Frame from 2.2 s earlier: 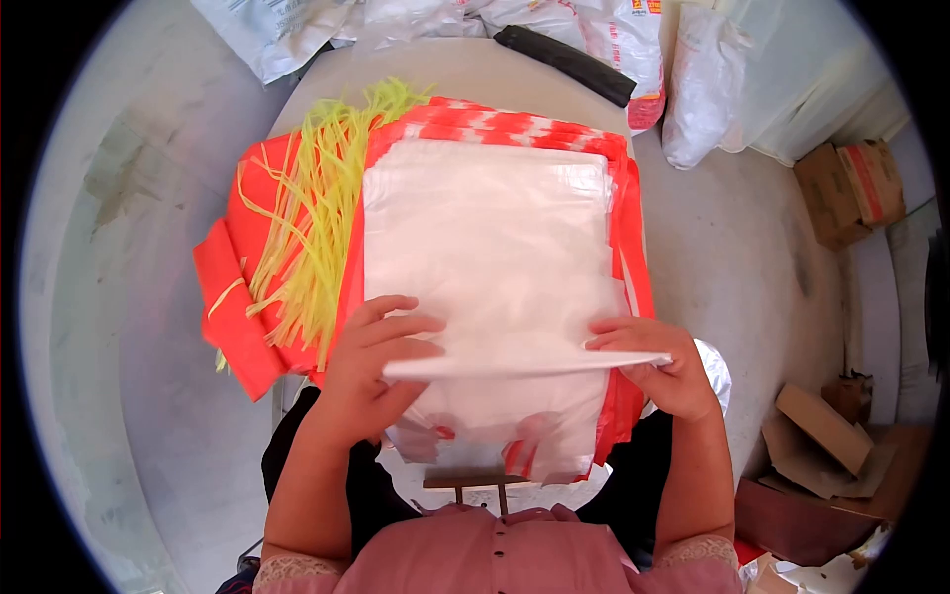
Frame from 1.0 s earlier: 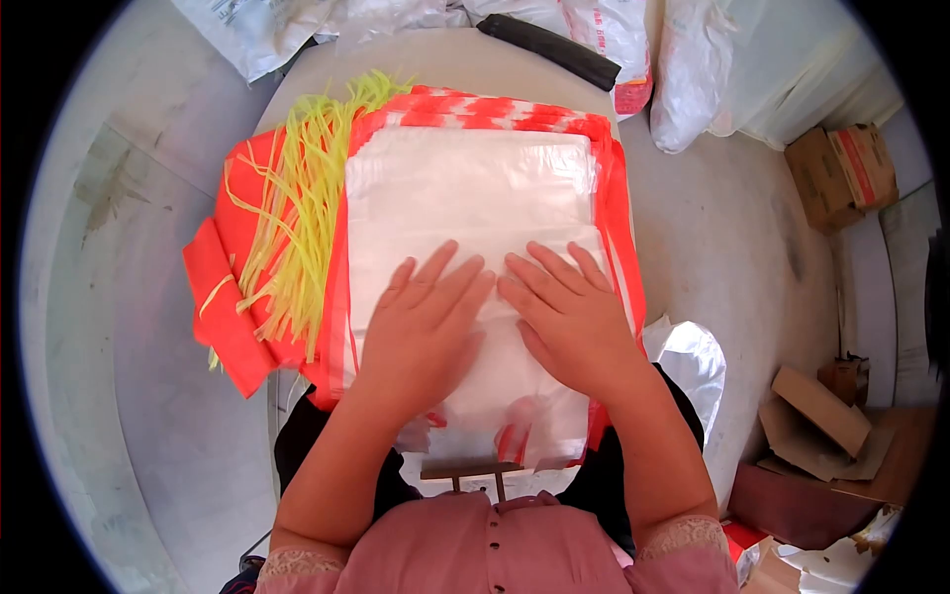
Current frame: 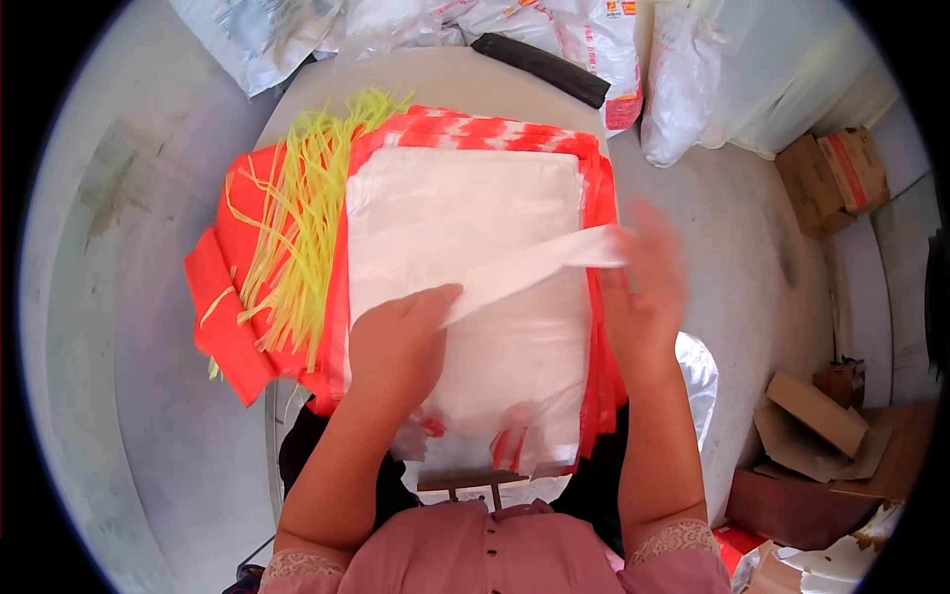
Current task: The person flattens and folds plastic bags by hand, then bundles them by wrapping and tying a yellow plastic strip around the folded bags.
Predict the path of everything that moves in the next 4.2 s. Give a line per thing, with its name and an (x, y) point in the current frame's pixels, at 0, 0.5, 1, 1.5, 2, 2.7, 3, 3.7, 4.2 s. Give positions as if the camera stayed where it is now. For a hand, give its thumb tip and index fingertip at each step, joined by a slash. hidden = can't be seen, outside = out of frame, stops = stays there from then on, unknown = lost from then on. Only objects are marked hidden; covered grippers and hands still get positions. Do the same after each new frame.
folded white plastic bags: (512, 273) (509, 305) (512, 303) (509, 305) (509, 302) (519, 303) (519, 301) (519, 313) (515, 309)
left hand: (438, 317)/(447, 293) (473, 373)/(459, 324) (505, 402)/(527, 342) (511, 414)/(544, 360) (513, 411)/(544, 361) (509, 404)/(529, 356) (508, 401)/(534, 352) (507, 409)/(544, 360) (505, 408)/(544, 361)
right hand: (604, 259)/(617, 217) (553, 298)/(562, 241) (541, 299)/(541, 254) (518, 273)/(504, 240) (528, 281)/(546, 217) (504, 322)/(481, 281) (516, 265)/(514, 222) (554, 286)/(573, 231) (527, 297)/(572, 212)

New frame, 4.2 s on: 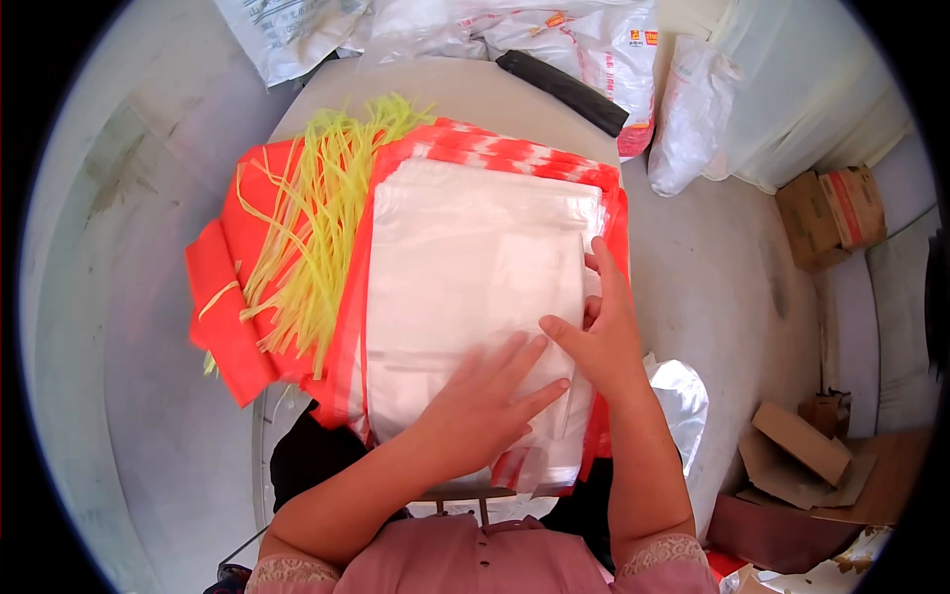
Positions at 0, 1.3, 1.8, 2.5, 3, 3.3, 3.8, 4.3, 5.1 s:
folded white plastic bags: (534, 333) (542, 343) (541, 346) (560, 354) (543, 344) (540, 347) (541, 345) (537, 345) (547, 350)
yellow plastic strip: hidden hidden (424, 283) (476, 308) (599, 345) (597, 355) (577, 322) (511, 318) (525, 342)
left hand: (517, 428)/(559, 384) (322, 282)/(324, 297) (407, 331)/(464, 335) (524, 395)/(519, 339) (521, 370)/(506, 314) (516, 369)/(507, 322) (520, 370)/(508, 322) (463, 348)/(481, 312) (510, 360)/(532, 323)
right hand: (546, 322)/(595, 243) (555, 319)/(601, 232) (543, 325)/(550, 245) (570, 346)/(595, 270) (627, 369)/(619, 343) (631, 375)/(631, 374) (616, 343)/(570, 333) (534, 344)/(522, 332) (529, 351)/(523, 341)

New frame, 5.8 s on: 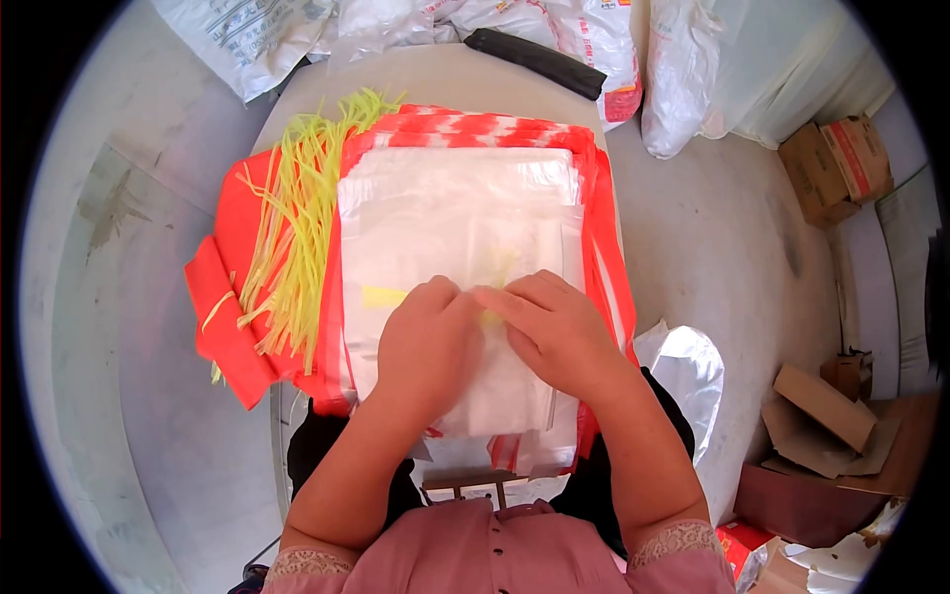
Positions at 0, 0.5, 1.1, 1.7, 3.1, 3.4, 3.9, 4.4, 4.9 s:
yellow plastic strip: (488, 312) (505, 318) (508, 318) (506, 317) (502, 306) (494, 317) stops
left hand: (466, 320)/(471, 308) (479, 323)/(481, 314) (473, 328)/(455, 325) (482, 328)/(450, 340) (478, 331)/(481, 304) (477, 327)/(473, 314) (476, 333)/(474, 320) (469, 324)/(467, 315) (439, 313)/(442, 307)
right hand: (506, 320)/(484, 299) (515, 319)/(498, 303) (538, 326)/(542, 318) (538, 323)/(545, 314) (496, 320)/(503, 321) (504, 334)/(495, 312) (504, 317)/(488, 296) (507, 337)/(492, 320) (523, 335)/(519, 330)

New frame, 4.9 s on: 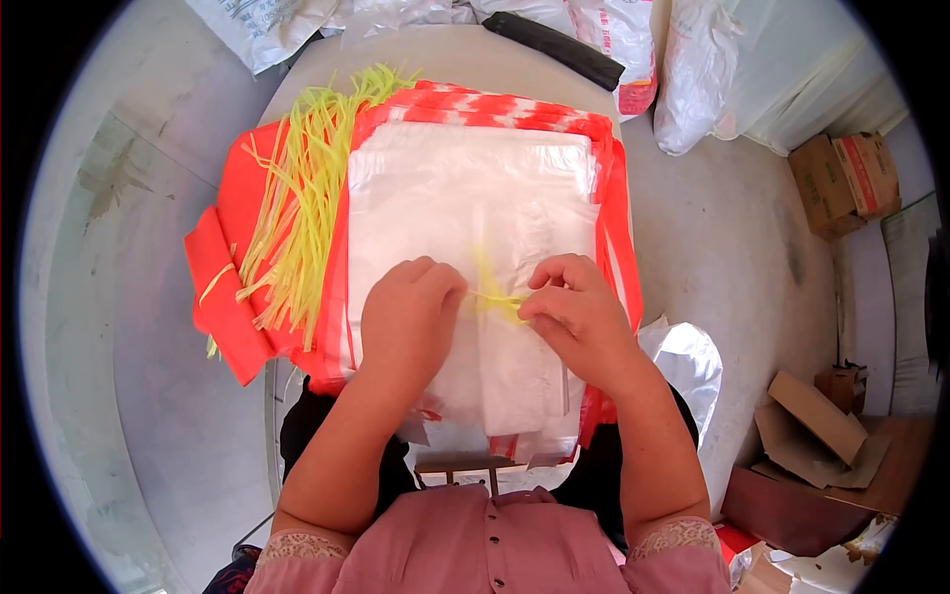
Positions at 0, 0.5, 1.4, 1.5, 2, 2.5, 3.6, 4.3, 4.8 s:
folded white plastic bags: (522, 312) (543, 311) (530, 312) (554, 315) (618, 337) (618, 358) (575, 382) (579, 342) (623, 365)
yellow plastic strip: (500, 301) (533, 304) (530, 302) (553, 306) (606, 349) (597, 373) (571, 381) (567, 349) (622, 361)
left hand: (449, 293)/(452, 287) (476, 327)/(474, 306) (496, 342)/(507, 298) (503, 345)/(515, 306) (497, 371)/(524, 354) (477, 381)/(507, 366) (451, 399)/(481, 355) (445, 353)/(469, 327) (499, 372)/(519, 345)
right hand: (534, 320)/(531, 315) (549, 324)/(556, 270) (560, 279)/(550, 237) (576, 271)/(564, 228) (683, 238)/(589, 209) (674, 265)/(596, 241) (593, 360)/(582, 352) (598, 303)/(585, 263) (601, 270)/(589, 244)

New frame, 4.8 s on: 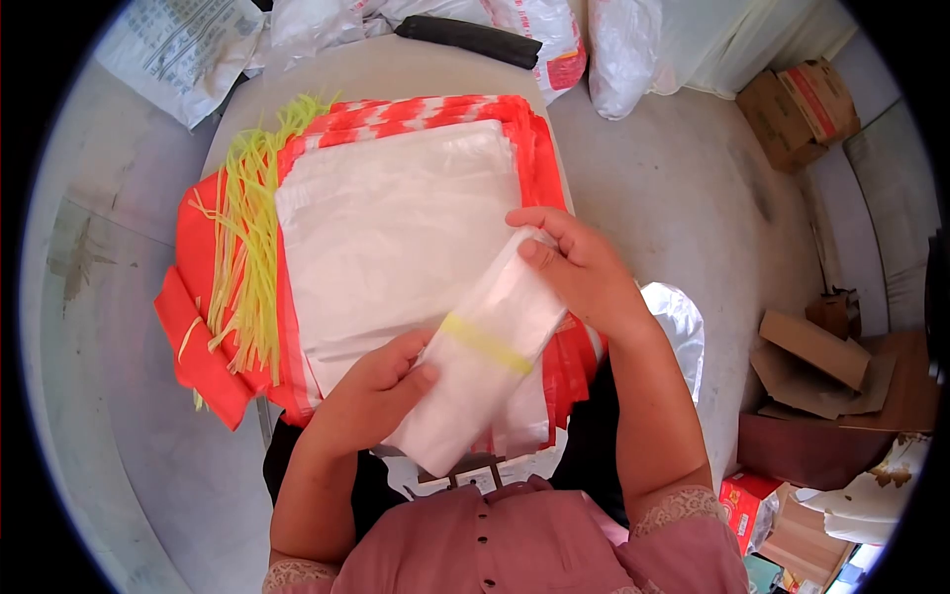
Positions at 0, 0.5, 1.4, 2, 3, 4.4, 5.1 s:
folded white plastic bags: (484, 347) (403, 321) (846, 382) (729, 375) (721, 393) (721, 393) hidden
yellow plastic strip: (485, 343) (410, 290) (845, 377) (731, 368) (722, 389) (722, 389) hidden
open white woven sack: (674, 330) (674, 330) (674, 330) (674, 330) (722, 399) (660, 420) (660, 420)
left hand: (438, 371)/(457, 340) (432, 345)/(451, 331) (613, 502)/(626, 489) (656, 488)/(668, 483) (645, 487)/(659, 484) (632, 498)/(646, 487) (623, 508)/(637, 492)
right hand: (523, 249)/(508, 226) (555, 221)/(551, 188) (749, 365)/(751, 341) (655, 394)/(656, 376) (603, 445)/(600, 439) (569, 438)/(569, 431) unknown

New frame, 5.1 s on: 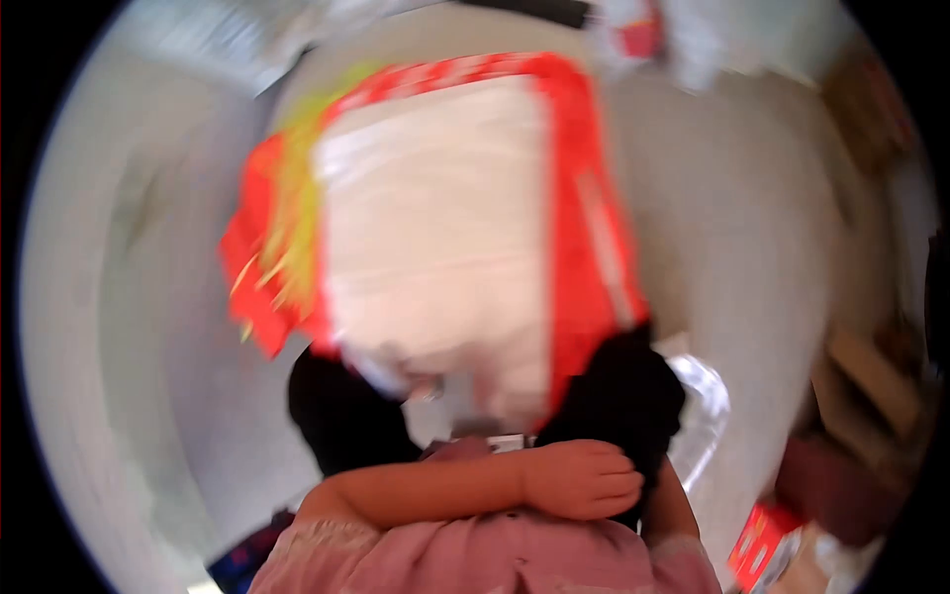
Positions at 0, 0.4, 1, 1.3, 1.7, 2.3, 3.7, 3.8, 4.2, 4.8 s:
blue tote bag with red print: (252, 557) (252, 557) (252, 557) (264, 583) (277, 584) (312, 590) outside stops
metal wire-frame stool: hidden (308, 514) (308, 514) (317, 519) (325, 518) (347, 520) (309, 540) stops
left hand: (610, 505)/(630, 491) (307, 414)/(305, 407) (416, 512)/(410, 510) (426, 522)/(421, 524) (422, 532)/(420, 537) (428, 537)/(428, 545) (405, 500)/(416, 493) (397, 489)/(407, 483) (388, 509)/(385, 502) (384, 493)/(385, 493)

